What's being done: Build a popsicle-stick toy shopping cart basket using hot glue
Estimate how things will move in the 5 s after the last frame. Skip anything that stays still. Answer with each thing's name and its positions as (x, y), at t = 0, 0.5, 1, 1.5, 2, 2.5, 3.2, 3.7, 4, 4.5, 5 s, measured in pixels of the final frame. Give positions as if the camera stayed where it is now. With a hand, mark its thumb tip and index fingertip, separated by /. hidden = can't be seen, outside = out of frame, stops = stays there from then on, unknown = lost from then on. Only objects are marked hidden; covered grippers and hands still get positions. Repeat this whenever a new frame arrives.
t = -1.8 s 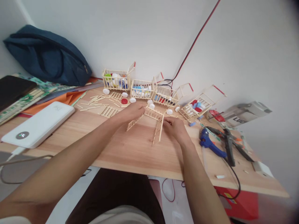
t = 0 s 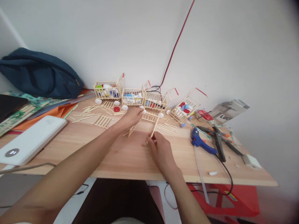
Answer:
small ladder-like stick panel: (103, 121) (103, 121) (103, 121) (103, 121) (103, 121) (103, 121) (103, 121) (103, 121) (103, 121) (104, 124) (97, 129)
left hand: (142, 113)/(141, 118) (142, 113)/(141, 119) (129, 117)/(134, 118) (112, 127)/(121, 121) (114, 134)/(119, 132) (117, 135)/(119, 139) (127, 135)/(129, 136) (129, 134)/(131, 134) (107, 122)/(114, 117) (106, 128)/(109, 116) (100, 126)/(98, 126)
right hand: (149, 138)/(149, 141) (148, 138)/(148, 140) (160, 136)/(156, 142) (171, 122)/(165, 117) (144, 116)/(137, 115) (142, 115)/(136, 114) (153, 142)/(151, 139) (153, 139)/(149, 139) (156, 139)/(153, 138) stops

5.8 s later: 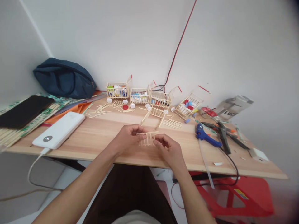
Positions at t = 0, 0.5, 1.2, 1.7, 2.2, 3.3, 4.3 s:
small ladder-like stick panel: (148, 139) (151, 137) (149, 135) (151, 133) (150, 133) (132, 127) (137, 134)
left hand: (149, 137)/(147, 134) (149, 137)/(145, 131) (141, 131)/(143, 128) (141, 132)/(145, 126) (147, 137)/(146, 125) (135, 127)/(133, 123) (141, 133)/(138, 132)
right hand: (155, 141)/(153, 139) (156, 140)/(156, 141) (154, 139)/(154, 140) (156, 136)/(156, 140) (154, 138)/(155, 140) (171, 132)/(168, 127) (151, 135)/(163, 124)

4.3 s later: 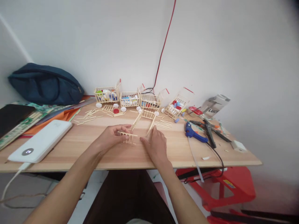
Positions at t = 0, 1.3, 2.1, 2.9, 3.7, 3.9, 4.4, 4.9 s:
small ladder-like stick panel: (128, 138) (133, 137) (139, 140) (137, 139) (137, 141) (140, 143) stops
blue hot glue gun: (193, 134) (193, 134) (193, 134) (193, 134) (193, 134) (193, 134) (191, 131) (205, 130)
left hand: (132, 137)/(129, 136) (137, 136)/(133, 133) (142, 138)/(139, 136) (140, 138)/(138, 136) (140, 140)/(136, 138) (144, 141)/(140, 140) (143, 143)/(140, 141) (143, 139)/(139, 138)
right hand: (143, 137)/(154, 126) (148, 132)/(152, 128) (153, 131)/(152, 128) (151, 132)/(152, 125) (186, 143)/(192, 140) (187, 142)/(191, 141) (196, 136)/(193, 131) (198, 134)/(194, 133)

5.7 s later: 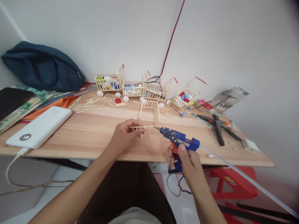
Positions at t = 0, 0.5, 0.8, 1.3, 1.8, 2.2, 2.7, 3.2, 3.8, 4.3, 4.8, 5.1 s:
small ladder-like stick panel: (142, 133) (143, 133) (142, 133) (142, 133) (143, 133) (142, 133) (142, 133) (142, 133) (137, 129) stops
blue hot glue gun: (179, 139) (179, 140) (178, 140) (178, 141) (179, 140) (179, 140) (179, 140) (179, 141) (180, 146) (178, 145) stops
left hand: (146, 130)/(142, 128) (146, 130)/(142, 128) (146, 130)/(142, 128) (146, 130)/(143, 128) (147, 130)/(142, 128) (147, 130)/(142, 128) (146, 129)/(142, 128) (145, 129)/(142, 128) (141, 124)/(138, 123) stops
right hand: (178, 145)/(169, 151) (177, 145)/(170, 154) (177, 144)/(170, 153) (177, 145)/(169, 153) (177, 144)/(170, 155) (176, 144)/(172, 157) (176, 145)/(172, 160) (175, 145)/(172, 161) (179, 150)/(175, 166) (176, 150)/(174, 166) (176, 151)/(174, 165) (176, 150)/(176, 168)

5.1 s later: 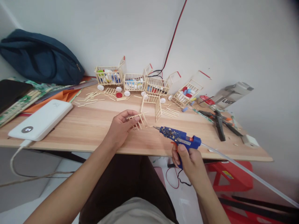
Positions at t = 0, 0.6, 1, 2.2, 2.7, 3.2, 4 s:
small ladder-like stick panel: (138, 122) (138, 122) (138, 122) (137, 121) (148, 111) (151, 97) (154, 109)
blue hot glue gun: (180, 138) (180, 139) (181, 138) (220, 130) (200, 128) stops
left hand: (141, 118)/(137, 116) (141, 118)/(138, 116) (140, 117)/(137, 116) (140, 117)/(137, 115) (149, 111)/(145, 106) (152, 94)/(146, 92) (154, 106)/(153, 105)
right hand: (177, 144)/(177, 161) (177, 144)/(178, 161) (177, 144)/(178, 161) (202, 136)/(200, 131) (201, 133)/(198, 127) unknown

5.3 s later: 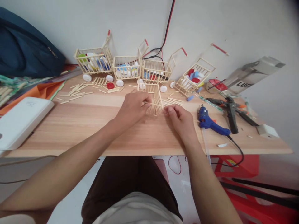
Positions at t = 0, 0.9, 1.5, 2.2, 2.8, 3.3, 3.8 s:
right hand: (170, 108)/(165, 110) (160, 97)/(161, 103) (159, 99)/(162, 105) (158, 98)/(161, 104) (165, 97)/(164, 102) (159, 116)/(158, 115) (159, 116)/(158, 116)

